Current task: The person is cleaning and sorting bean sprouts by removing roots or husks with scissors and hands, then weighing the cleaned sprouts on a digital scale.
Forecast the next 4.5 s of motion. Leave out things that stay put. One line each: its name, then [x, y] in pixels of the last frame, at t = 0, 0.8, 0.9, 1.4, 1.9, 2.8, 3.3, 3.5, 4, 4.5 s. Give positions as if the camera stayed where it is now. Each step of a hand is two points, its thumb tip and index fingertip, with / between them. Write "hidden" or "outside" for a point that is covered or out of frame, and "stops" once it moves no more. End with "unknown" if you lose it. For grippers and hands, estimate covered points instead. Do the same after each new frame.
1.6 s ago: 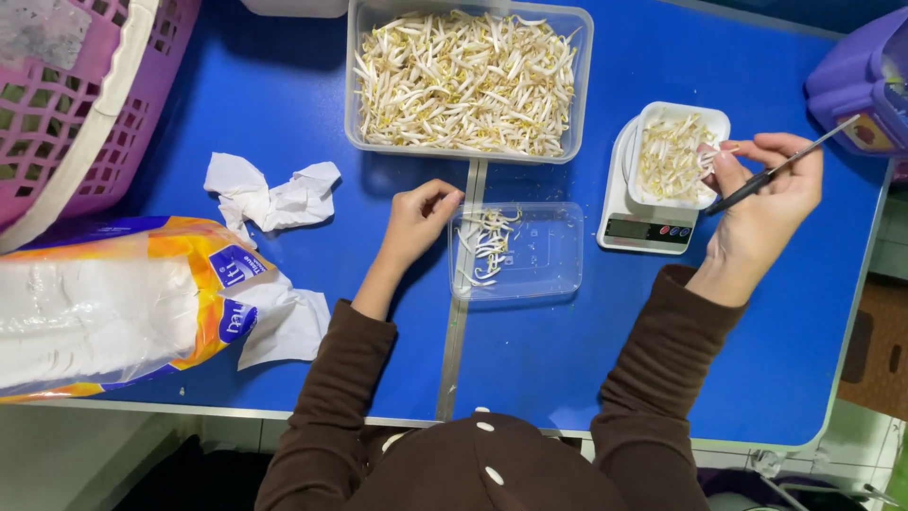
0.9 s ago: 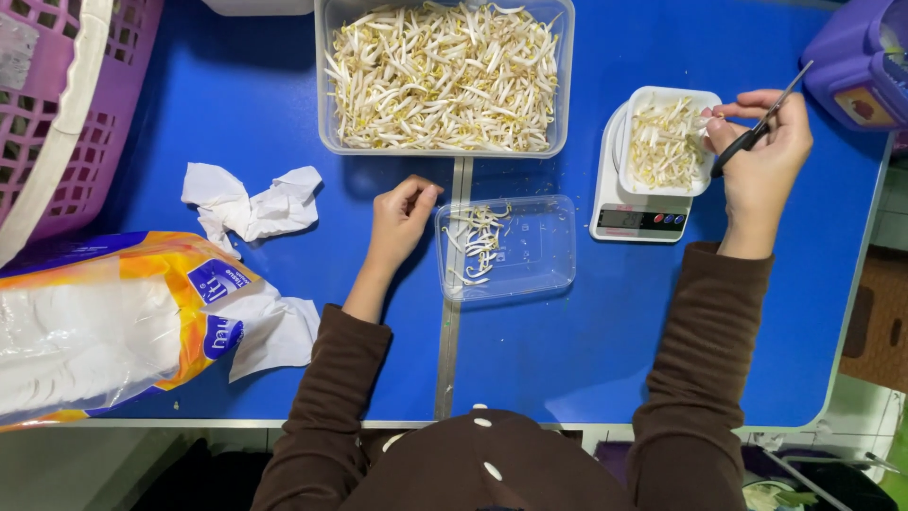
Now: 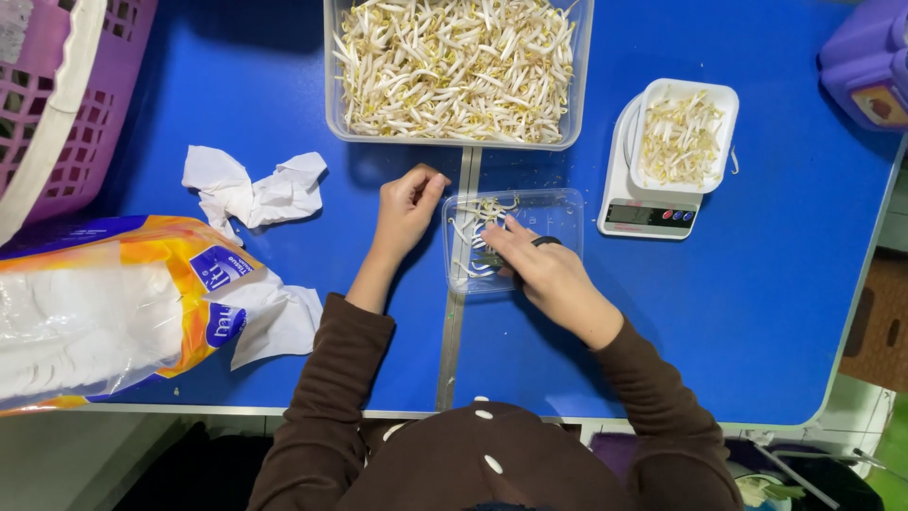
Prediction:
black-handled scissors: [528, 248] [591, 210] [690, 170] [717, 117] [733, 119] [748, 124] [580, 220] [567, 225] [721, 131] [728, 127]
right hand: [502, 265]/[486, 238] [563, 209]/[568, 173] [660, 171]/[687, 129] [678, 131]/[712, 111] [726, 127]/[719, 106] [716, 130]/[733, 103] [548, 246]/[549, 211] [536, 246]/[541, 214] [701, 145]/[711, 123] [709, 136]/[719, 109]

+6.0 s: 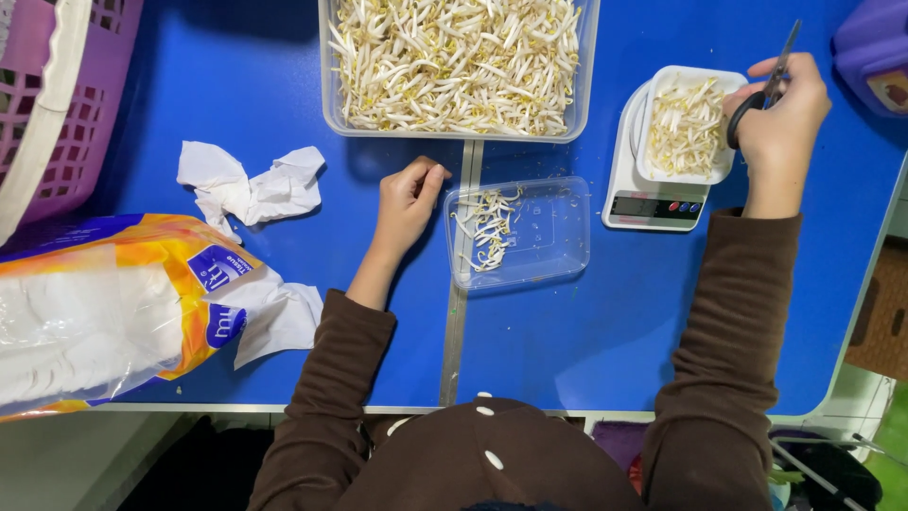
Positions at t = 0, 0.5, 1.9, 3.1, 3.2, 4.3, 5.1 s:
black-handled scissors: [768, 94] [711, 163] [761, 121] [715, 190] [737, 167] [723, 125] [752, 132]
right hand: [744, 98]/[754, 76] [659, 162]/[681, 136] [719, 124]/[745, 106] [655, 189]/[681, 166] [685, 165]/[712, 143] [708, 132]/[706, 116] [717, 130]/[733, 110]

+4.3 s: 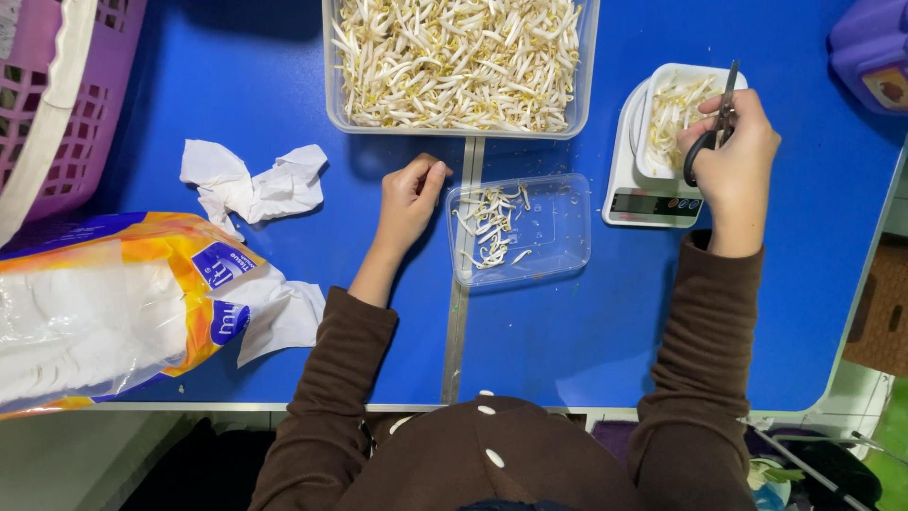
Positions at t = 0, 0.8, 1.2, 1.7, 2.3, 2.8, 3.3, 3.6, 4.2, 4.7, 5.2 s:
black-handled scissors: [722, 122] [751, 129] [757, 124] [730, 129] [719, 133] [730, 139] [738, 137] [630, 199] [590, 243] [577, 252] [594, 253]
small clear plastic container: [519, 231] [519, 231] [519, 231] [519, 231] [519, 231] [519, 231] [519, 231] [519, 231] [511, 238] [506, 245] [523, 232]
left hand: [442, 165]/[449, 181] [441, 165]/[450, 181] [441, 166]/[450, 180] [441, 164]/[450, 180] [440, 164]/[449, 180] [440, 165]/[449, 181] [440, 164]/[449, 180] [443, 163]/[448, 179] [451, 179]/[447, 195] [453, 209]/[453, 200] [437, 184]/[452, 178]
right hand: [707, 129]/[705, 114] [716, 127]/[732, 107] [711, 121]/[741, 98] [703, 134]/[712, 108] [702, 138]/[700, 111] [701, 142]/[713, 110] [708, 141]/[721, 111] [603, 210]/[625, 184] [567, 252]/[584, 218] [555, 257]/[567, 225] [573, 256]/[582, 223]

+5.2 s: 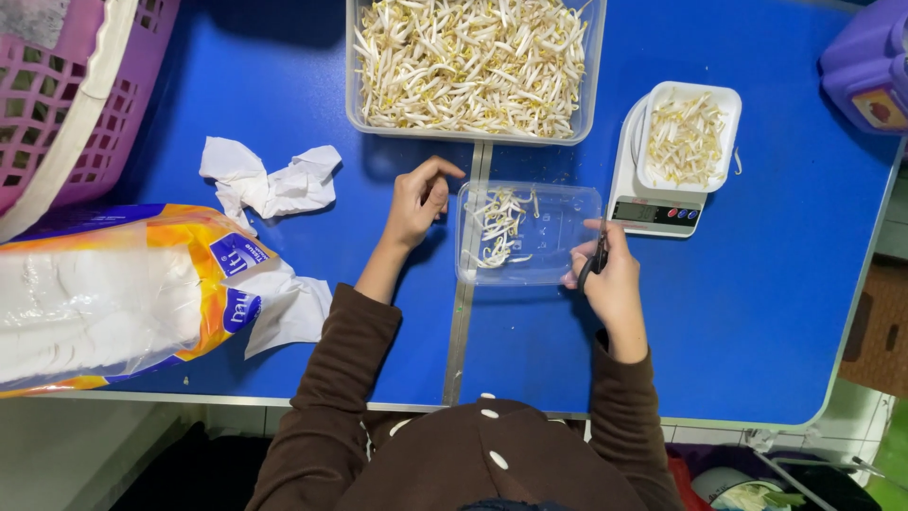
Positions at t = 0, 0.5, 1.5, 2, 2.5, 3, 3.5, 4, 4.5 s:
black-handled scissors: [597, 255] [629, 257] [688, 60] [681, 99] [697, 94] [759, 82] [606, 285] [620, 294] [710, 322]
small clear plastic container: [529, 234] [552, 226] outside [547, 62] [525, 71] [684, 11] [537, 282] [557, 272] [644, 292]
left hand: [449, 183]/[463, 179] [429, 177]/[459, 177] [427, 181]/[460, 181] [427, 181]/[460, 183] [423, 184]/[459, 183] [425, 181]/[459, 183] [433, 176]/[460, 178] [443, 173]/[459, 178] [444, 181]/[458, 188]
right hand: [577, 258]/[586, 227] [603, 255]/[622, 215] [684, 16]/outside [682, 56]/[670, 86] [640, 78]/[631, 95] [750, 59]/outside [587, 295]/[591, 268] [598, 300]/[608, 268] [685, 321]/[696, 296]

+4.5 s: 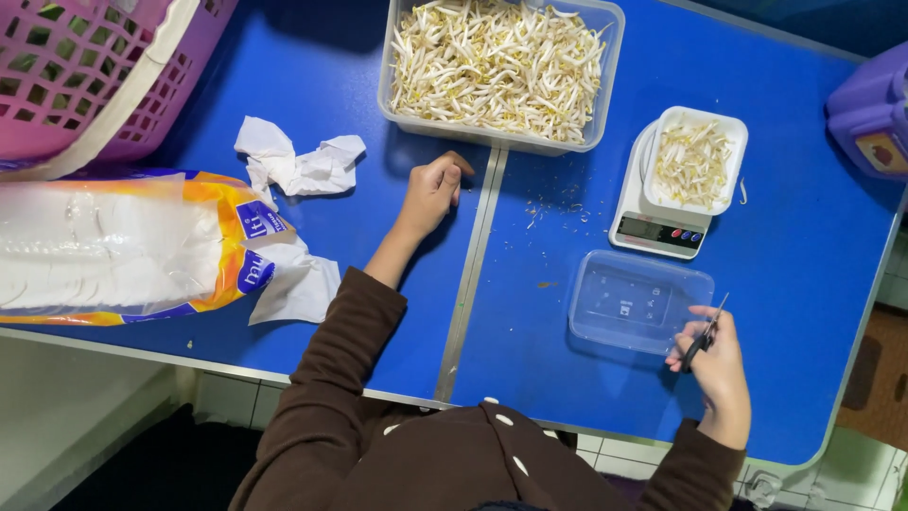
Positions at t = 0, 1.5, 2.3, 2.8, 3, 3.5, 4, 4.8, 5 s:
black-handled scissors: [704, 338] [789, 239] [764, 215] [771, 196] [769, 193] [765, 191] [774, 190] [639, 222] [562, 232]
small clear plastic container: [641, 304] [614, 287] stops
small white foam tray of sprouts: [695, 160] [695, 160] [695, 160] [695, 160] [695, 160] [697, 164] [706, 159] [557, 202] [490, 213]
crumpled white tissue: [297, 163] [288, 156] [315, 189] [318, 186] [319, 185] [318, 184] [318, 183] [328, 202] [319, 205]
left hand: [459, 167]/[471, 179] [367, 151]/[358, 130] [346, 193]/[331, 197] [346, 185]/[338, 195] [346, 185]/[339, 195] [346, 185]/[339, 193] [344, 185]/[339, 193] [336, 182]/[332, 172] [395, 225]/[387, 189]
right hand: [680, 334]/[692, 311] [759, 219]/[770, 214] [737, 194]/[748, 193] [740, 179]/[752, 175] [737, 176]/[750, 172] [731, 179]/[743, 171] [740, 179]/[756, 172] [601, 216]/[620, 209] [529, 224]/[551, 218]

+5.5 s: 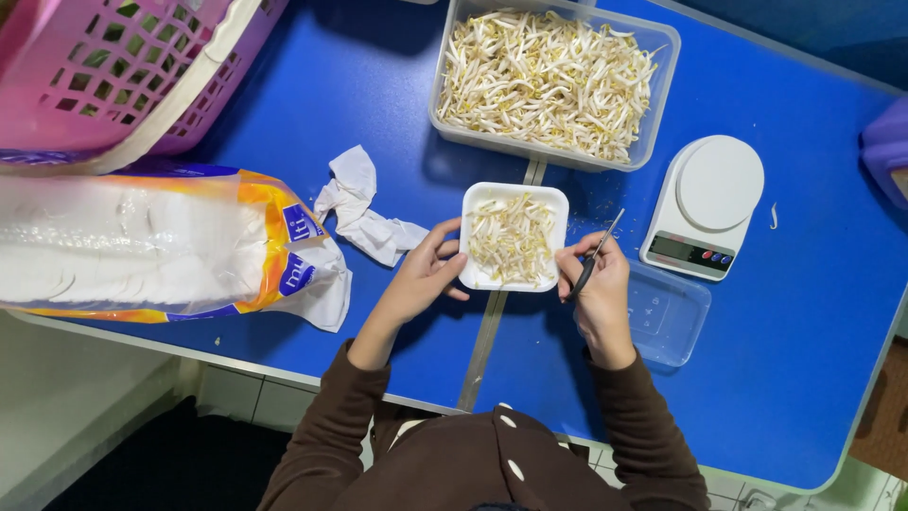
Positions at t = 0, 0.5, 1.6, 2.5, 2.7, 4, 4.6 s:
black-handled scissors: [590, 261] [767, 281] [591, 277] [596, 277] [596, 277] [728, 183] [712, 144]
small white foam tray of sprouts: [512, 237] [681, 244] [518, 248] [523, 245] [523, 245] [456, 200] [456, 200]
large clear tub of bean sprouts: [552, 84] [552, 84] [552, 84] [573, 87] [571, 88] [563, 94] [580, 101]
left hand: [467, 258]/[469, 219] [481, 250]/[490, 230] [412, 160]/[397, 138] [461, 117]/[445, 133] [460, 116]/[447, 132] [427, 144]/[414, 103] [473, 97]/[488, 66]
right hand: [559, 253]/[577, 250] [727, 268]/[753, 269] [561, 268]/[582, 268] [566, 263]/[585, 268] [567, 263]/[586, 269] [704, 163]/[730, 149] [671, 137]/[698, 119]

